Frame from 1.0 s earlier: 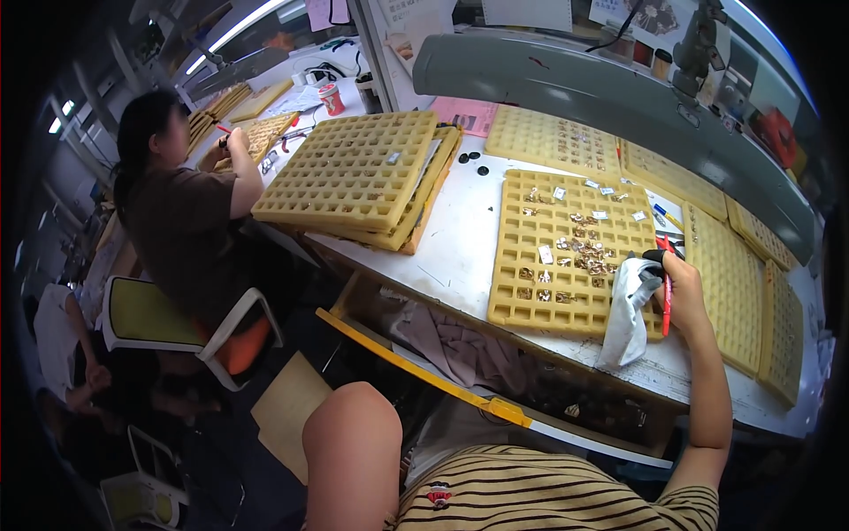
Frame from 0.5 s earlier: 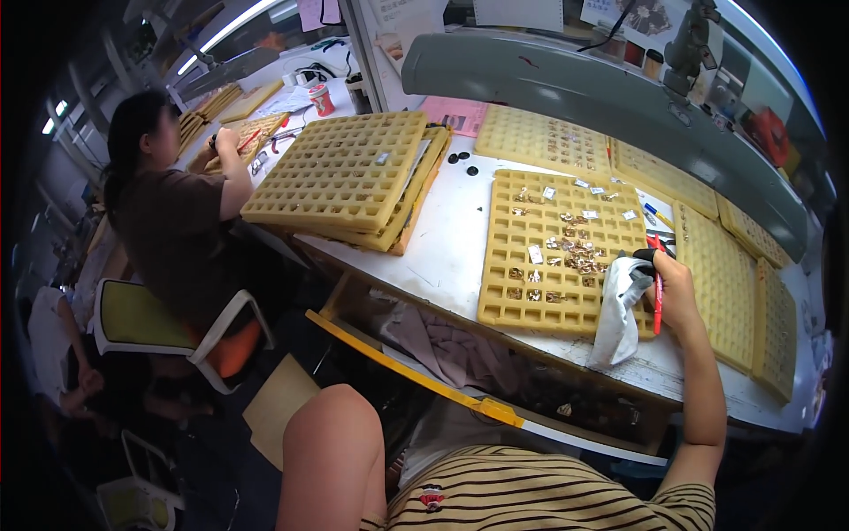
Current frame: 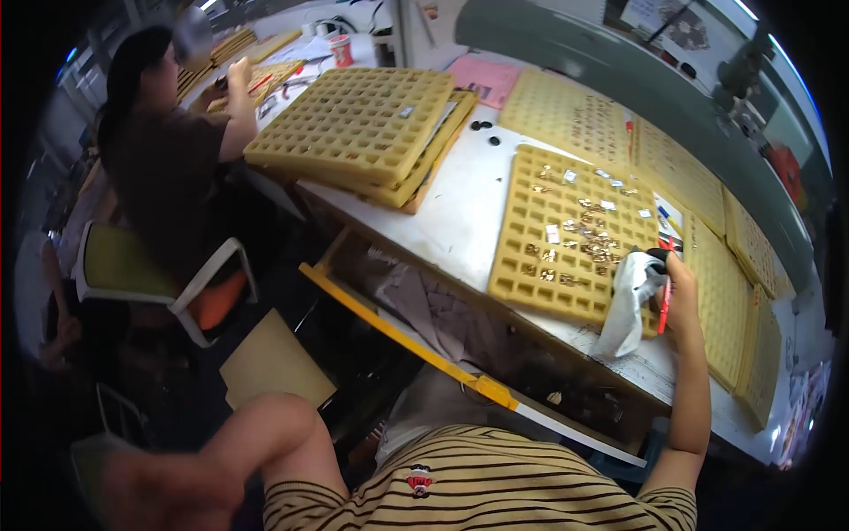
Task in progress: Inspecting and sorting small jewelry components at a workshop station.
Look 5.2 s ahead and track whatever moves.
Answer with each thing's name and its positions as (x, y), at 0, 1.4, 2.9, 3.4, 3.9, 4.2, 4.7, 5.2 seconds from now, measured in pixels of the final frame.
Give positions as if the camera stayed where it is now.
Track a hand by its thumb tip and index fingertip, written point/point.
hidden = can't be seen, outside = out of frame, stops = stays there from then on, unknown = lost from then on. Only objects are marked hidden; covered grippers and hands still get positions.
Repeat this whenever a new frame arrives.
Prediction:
red pen: (666, 289) (673, 351) (563, 275) (552, 322) (573, 320) (552, 329) (489, 364) (509, 387)
white work glove: (627, 303) (613, 304) (595, 221) (589, 217) (562, 190) (554, 196) (515, 224) (400, 314)
left hand: outside outside (544, 219)/(544, 205) (627, 182)/(647, 181) (575, 184)/(584, 167) (587, 185)/(622, 163) (490, 143)/(560, 132) (420, 270)/(429, 269)
right hand: (658, 281)/(652, 261) (661, 329)/(671, 329) (568, 258)/(589, 259) (554, 301)/(573, 297) (578, 301)/(594, 301) (550, 310)/(566, 307) (479, 353)/(493, 346) (503, 374)/(520, 367)

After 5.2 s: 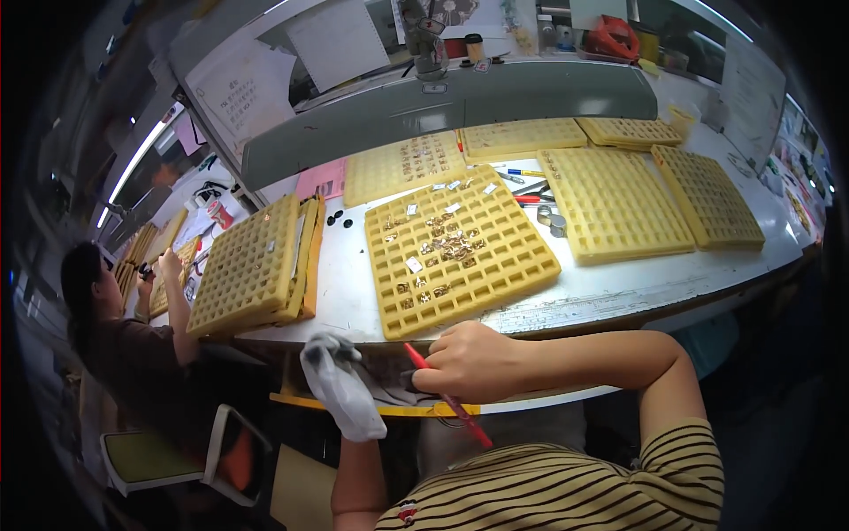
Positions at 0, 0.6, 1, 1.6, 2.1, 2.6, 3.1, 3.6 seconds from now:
red pen: (448, 397) (565, 294) (597, 288) (616, 280) (624, 281) (629, 276) (636, 270) (616, 301)
white work glove: (342, 388) (393, 407) (395, 404) (402, 374) (383, 370) (348, 322) (354, 327) (371, 329)
drawer with yellow-taped edge: (444, 409) (452, 408) (451, 402) (434, 371) (415, 368) hidden hidden hidden
left hand: (329, 348)/(335, 345) (417, 402)/(408, 386) (417, 400)/(407, 380) (424, 362)/(409, 353) (395, 354)/(366, 335) (342, 273)/(334, 259) (358, 280)/(350, 264) (391, 292)/(380, 269)
right hand: (440, 390)/(443, 377) (550, 279)/(554, 274) (585, 278)/(575, 254) (597, 257)/(592, 249) (610, 256)/(603, 240) (608, 260)/(603, 260) (611, 287)/(613, 264) (606, 281)/(598, 265)

